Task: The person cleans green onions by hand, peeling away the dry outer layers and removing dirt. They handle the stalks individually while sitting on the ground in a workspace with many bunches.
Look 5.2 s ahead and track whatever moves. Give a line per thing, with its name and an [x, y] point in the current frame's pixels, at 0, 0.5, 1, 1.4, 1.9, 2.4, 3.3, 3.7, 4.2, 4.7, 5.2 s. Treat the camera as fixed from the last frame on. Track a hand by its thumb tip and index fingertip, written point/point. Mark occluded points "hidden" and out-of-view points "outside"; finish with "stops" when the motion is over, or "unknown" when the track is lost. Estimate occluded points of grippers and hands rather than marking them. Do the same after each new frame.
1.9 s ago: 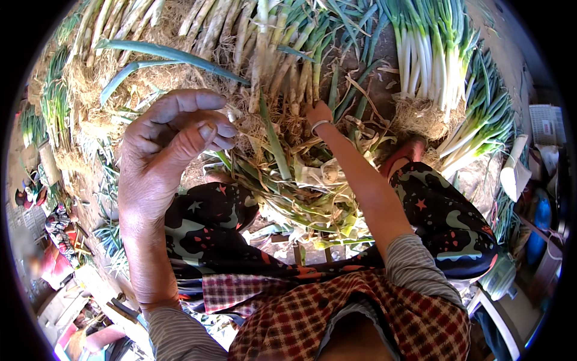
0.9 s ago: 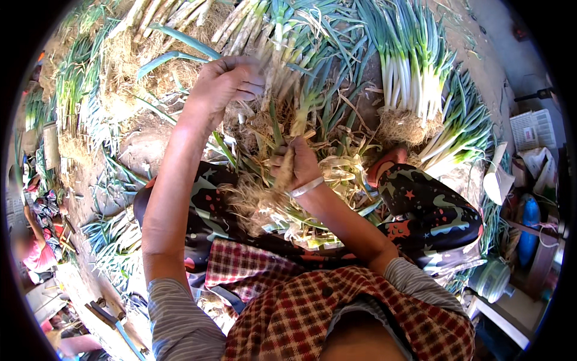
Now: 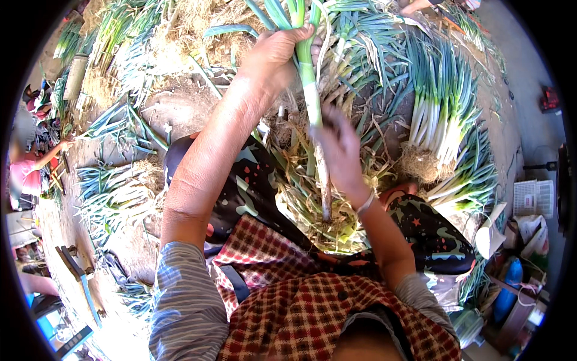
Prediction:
long green onion with white stalk: [310, 90] [286, 77] [307, 83] [319, 98] [318, 95] [293, 90] [292, 85] [283, 83] [285, 84] [285, 94] [297, 93]
left hand: [313, 27]/[312, 27] outside outside/[279, 10] outside/[323, 6] outside/[330, 4] outside outside/[253, 9] outside/[233, 2] outside outside outside
right hand: [312, 129]/[314, 113] [328, 157]/[332, 162] [323, 120]/[329, 98] [321, 88]/[319, 86] [326, 87]/[317, 85] [367, 113]/[362, 113] [321, 104]/[306, 116] [328, 210]/[327, 201] [320, 132]/[326, 125] [310, 130]/[311, 120] [331, 117]/[325, 120]

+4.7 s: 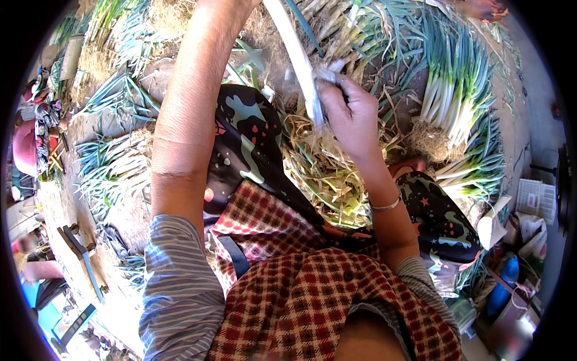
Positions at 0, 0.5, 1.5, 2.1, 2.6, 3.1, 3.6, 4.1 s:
long green onion with white stalk: [292, 43] [303, 43] [297, 45] [310, 40] [308, 30] [313, 35] [318, 40] [316, 46]
right hand: [319, 90]/[320, 80] [343, 78]/[335, 81] [330, 115]/[349, 118] [348, 107]/[343, 103] [342, 80]/[349, 69] [331, 68]/[332, 64] [333, 68]/[330, 59] [355, 62]/[348, 63]

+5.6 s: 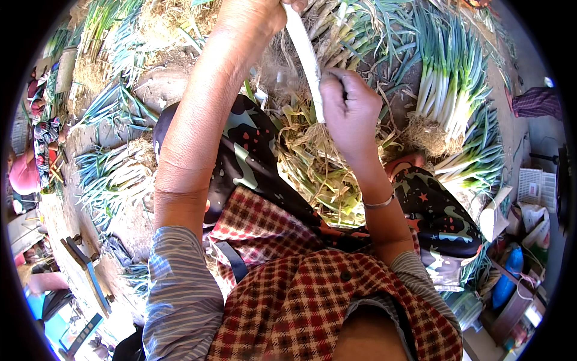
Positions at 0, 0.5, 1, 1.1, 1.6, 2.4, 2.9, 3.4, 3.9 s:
long green onion with white stalk: [302, 43] [303, 43] [290, 43] [293, 43] [292, 44] [291, 44] [293, 41] [294, 36] [293, 33]
right hand: [321, 79]/[326, 70] [328, 74]/[329, 66] [314, 202]/[319, 193] [332, 121]/[339, 113] [314, 98]/[319, 91] [305, 91]/[306, 79] [303, 83]/[310, 78] [301, 81]/[313, 78] [309, 81]/[314, 79]

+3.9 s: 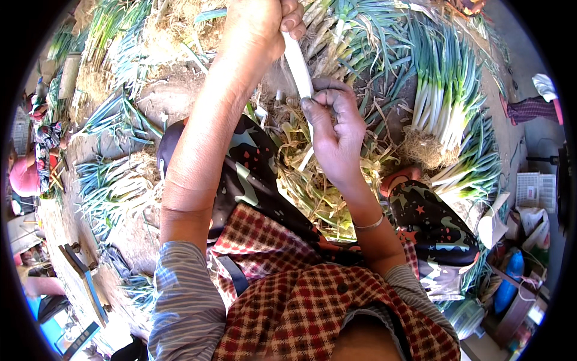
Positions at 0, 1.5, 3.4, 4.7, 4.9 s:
long green onion with white stalk: [295, 56] [291, 43] [291, 71] [299, 90] [292, 83]
right hand: [309, 102]/[314, 101] [325, 149]/[318, 149] [309, 101]/[310, 93] [308, 102]/[298, 114] [331, 134]/[330, 138]

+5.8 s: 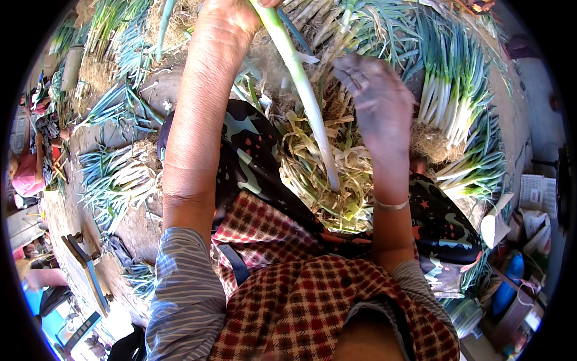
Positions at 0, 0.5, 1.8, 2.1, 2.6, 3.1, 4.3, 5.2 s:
long green onion with white stalk: [296, 70] [313, 75] [270, 65] [261, 58] [264, 45] [287, 63] [489, 111] [477, 97]
left hand: outside outside outside outside outside outside [397, 61]/[379, 44] [396, 75]/[382, 61]
right hand: [372, 72]/[365, 62] [379, 109]/[375, 95] [325, 160]/[325, 152] [344, 164]/[342, 158] [360, 195]/[369, 167] [368, 161]/[348, 153] [464, 120]/[465, 121] [410, 147]/[410, 146]

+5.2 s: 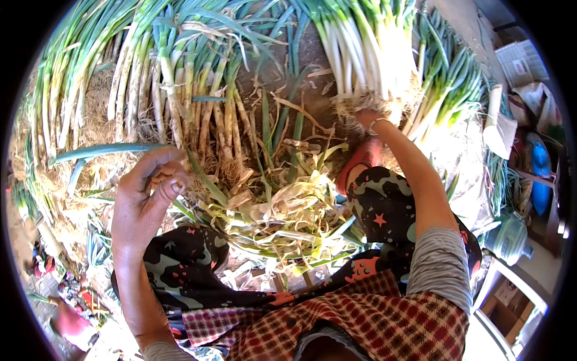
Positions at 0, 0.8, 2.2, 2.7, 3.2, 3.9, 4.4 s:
thick green onion with broad leaves: hidden hidden [192, 124] [116, 203] [107, 245] [115, 250] [115, 242]
left hand: [184, 183]/[179, 154] [139, 204]/[137, 171] [74, 249]/[76, 228] [61, 225]/[78, 196] [54, 230]/[56, 226] [61, 212]/[57, 207] [45, 224]/[48, 221]
right hand: [360, 116]/[360, 113] [296, 135]/[302, 127] [219, 180]/[217, 182] [181, 248]/[183, 245] [197, 268]/[200, 261] [108, 259]/[101, 250] [154, 233]/[148, 221]

